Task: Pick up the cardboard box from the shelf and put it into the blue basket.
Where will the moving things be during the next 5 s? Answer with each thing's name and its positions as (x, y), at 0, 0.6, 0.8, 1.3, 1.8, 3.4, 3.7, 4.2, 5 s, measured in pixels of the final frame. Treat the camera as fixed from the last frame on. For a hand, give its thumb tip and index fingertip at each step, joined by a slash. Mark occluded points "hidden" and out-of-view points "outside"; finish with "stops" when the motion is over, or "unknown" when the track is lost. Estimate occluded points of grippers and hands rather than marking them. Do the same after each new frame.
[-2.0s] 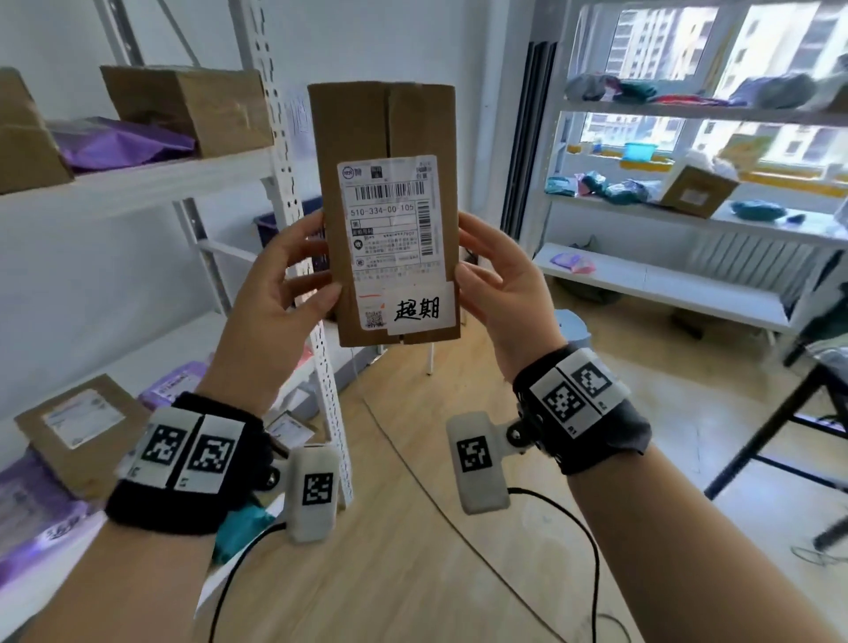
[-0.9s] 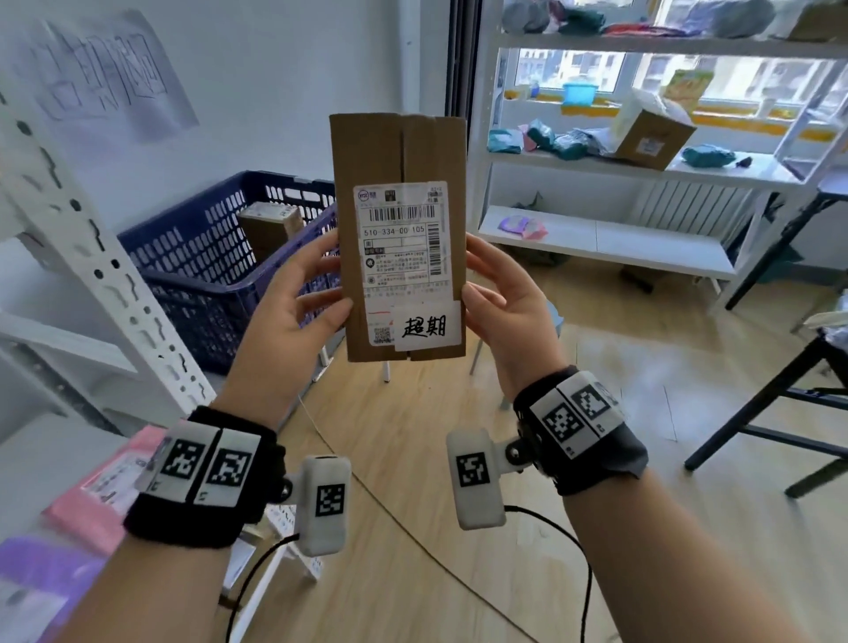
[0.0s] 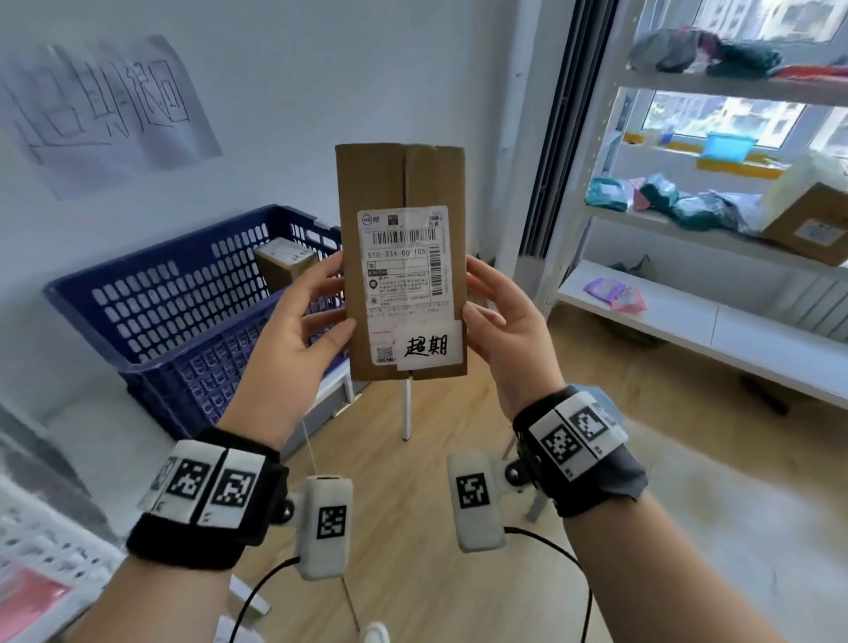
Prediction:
brown cardboard box with white labels: (404, 262) (398, 176) (379, 149) (262, 135) (213, 149) (247, 251) (252, 270) (258, 285) (261, 279)
left hand: (350, 322)/(347, 249) (363, 219)/(360, 166) (347, 187)/(341, 138) (244, 175)/(229, 128) (201, 184)/(182, 143) (235, 271)/(214, 262) (239, 285)/(221, 280) (250, 302)/(232, 299) (255, 299)/(239, 294)
right hand: (463, 310)/(466, 261) (440, 210)/(440, 174) (419, 180)/(416, 147) (309, 164)/(298, 136) (251, 170)/(237, 151) (272, 257)/(274, 257) (270, 269)/(270, 272) (271, 290)/(274, 270) (277, 282)/(268, 275)

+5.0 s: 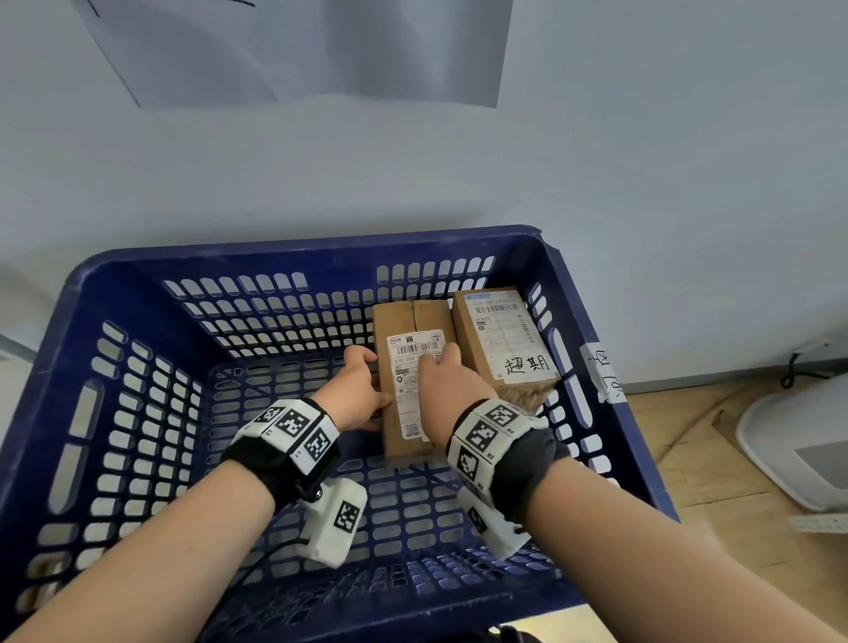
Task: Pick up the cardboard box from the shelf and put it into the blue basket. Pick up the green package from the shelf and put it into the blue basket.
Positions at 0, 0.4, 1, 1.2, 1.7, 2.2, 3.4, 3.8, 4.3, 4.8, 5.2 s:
left hand: (389, 397)/(376, 361) (388, 401)/(374, 361) (378, 389)/(363, 353) (376, 344)/(362, 305) (330, 364)/(283, 261) outside unknown
right hand: (435, 404)/(434, 365) (471, 447)/(493, 457) (487, 368)/(504, 383) (461, 331)/(468, 325) (425, 337)/(435, 224) outside/(239, 611) unknown

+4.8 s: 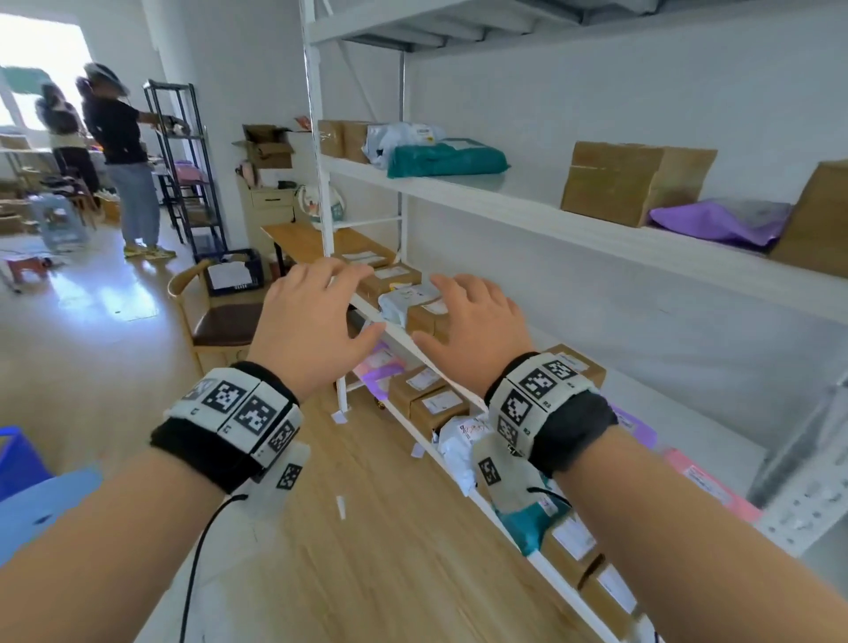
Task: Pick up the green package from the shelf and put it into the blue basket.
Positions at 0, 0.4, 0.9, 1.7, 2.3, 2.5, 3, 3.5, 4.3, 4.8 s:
left hand: (380, 324)/(365, 272) (345, 254)/(333, 217) (332, 219)/(329, 188) (319, 212)/(324, 191) (332, 185)/(334, 162) (341, 175)/(347, 159) (373, 154)/(386, 138) (383, 156)/(397, 138) (396, 163)/(405, 136) (402, 171)/(409, 151)
right hand: (414, 325)/(434, 270) (379, 249)/(395, 211) (356, 221)/(377, 191) (328, 208)/(351, 185) (335, 176)/(354, 155) (342, 173)/(361, 154) (385, 153)/(403, 134) (407, 159)/(428, 139) (410, 162)/(430, 142) (412, 158)/(429, 157)

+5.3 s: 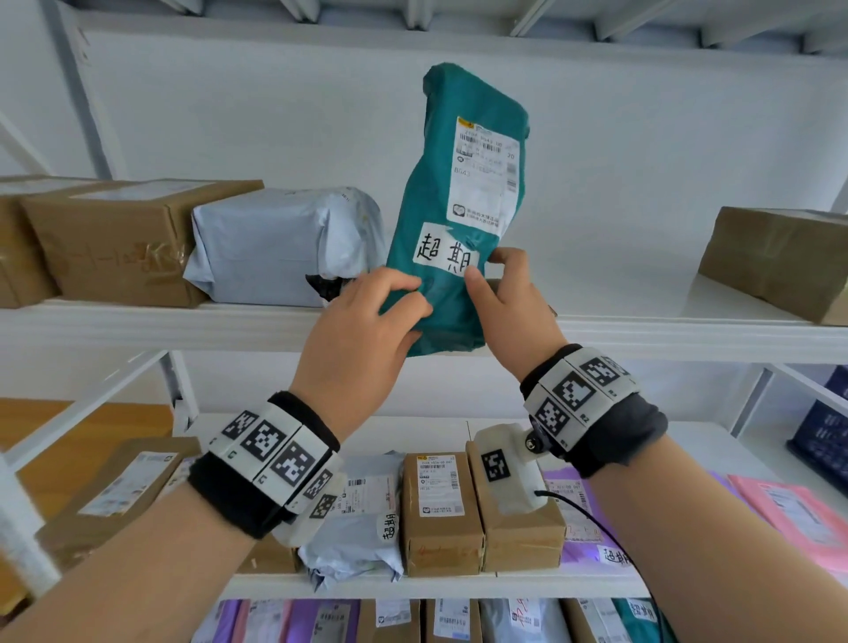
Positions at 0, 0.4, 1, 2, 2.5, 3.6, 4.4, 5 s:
green plastic mailer package: (460, 209) (449, 241) (453, 212) (461, 211) (538, 209) outside hidden outside
left hand: (409, 336)/(413, 311) (420, 308)/(414, 250) (420, 273)/(424, 214) (410, 277)/(413, 210) (479, 283)/(487, 214) outside unknown
right hand: (464, 264)/(479, 259) (476, 281)/(497, 259) (493, 299)/(499, 247) (497, 304)/(495, 250) (579, 304)/(577, 254) outside unknown

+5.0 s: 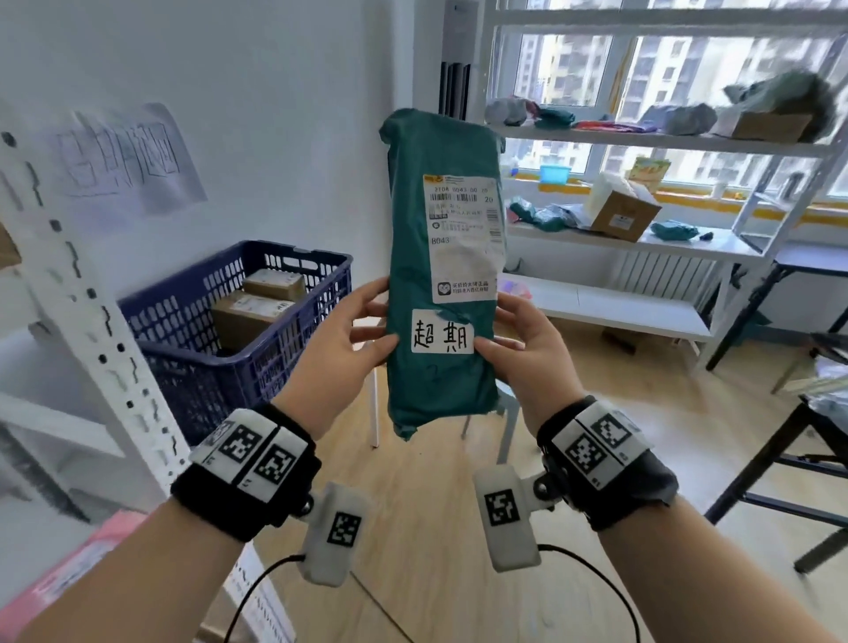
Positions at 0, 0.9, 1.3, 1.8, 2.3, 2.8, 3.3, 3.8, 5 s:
green plastic mailer package: (445, 270) (363, 195) (330, 189) (288, 244) (284, 277) (295, 295) (295, 326) (307, 345) (299, 350)
left hand: (393, 334)/(393, 278) (341, 232)/(340, 195) (312, 220)/(309, 189) (259, 248)/(271, 227) (258, 284)/(259, 280) (283, 311)/(277, 306) (281, 319)/(280, 317) (289, 338)/(289, 340) (264, 249)/(243, 227)
right hand: (471, 339)/(479, 298) (381, 231)/(383, 210) (345, 226)/(348, 210) (291, 262)/(289, 262) (277, 287)/(270, 280) (281, 281)/(282, 296) (289, 270)/(289, 285) (296, 282)/(298, 293) (283, 253)/(266, 237)

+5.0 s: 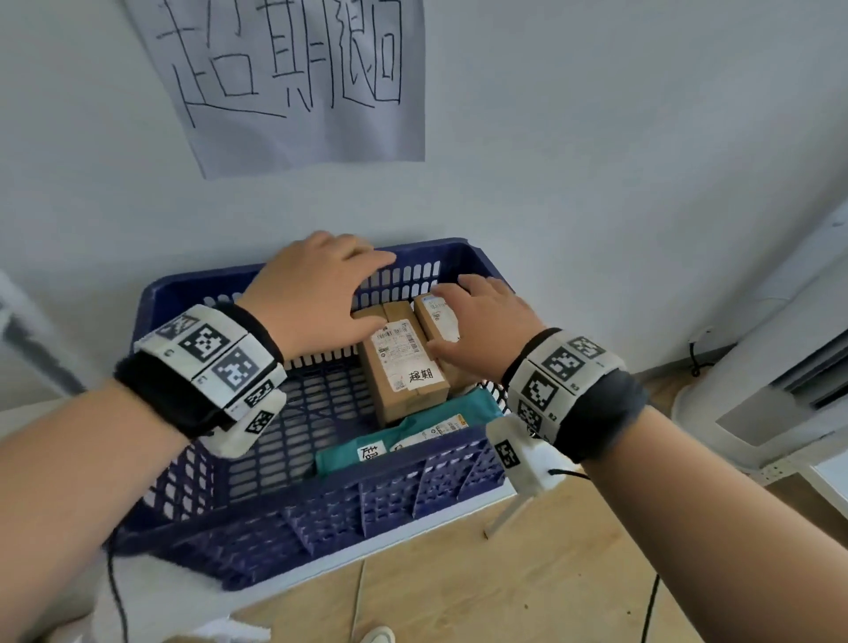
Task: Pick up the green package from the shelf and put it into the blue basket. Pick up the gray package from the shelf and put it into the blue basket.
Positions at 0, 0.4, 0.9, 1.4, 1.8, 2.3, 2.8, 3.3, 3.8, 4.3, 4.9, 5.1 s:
left hand: (385, 321)/(390, 254) (416, 469)/(396, 347) outside unknown
right hand: (425, 341)/(431, 284) (454, 450)/(449, 343) outside unknown

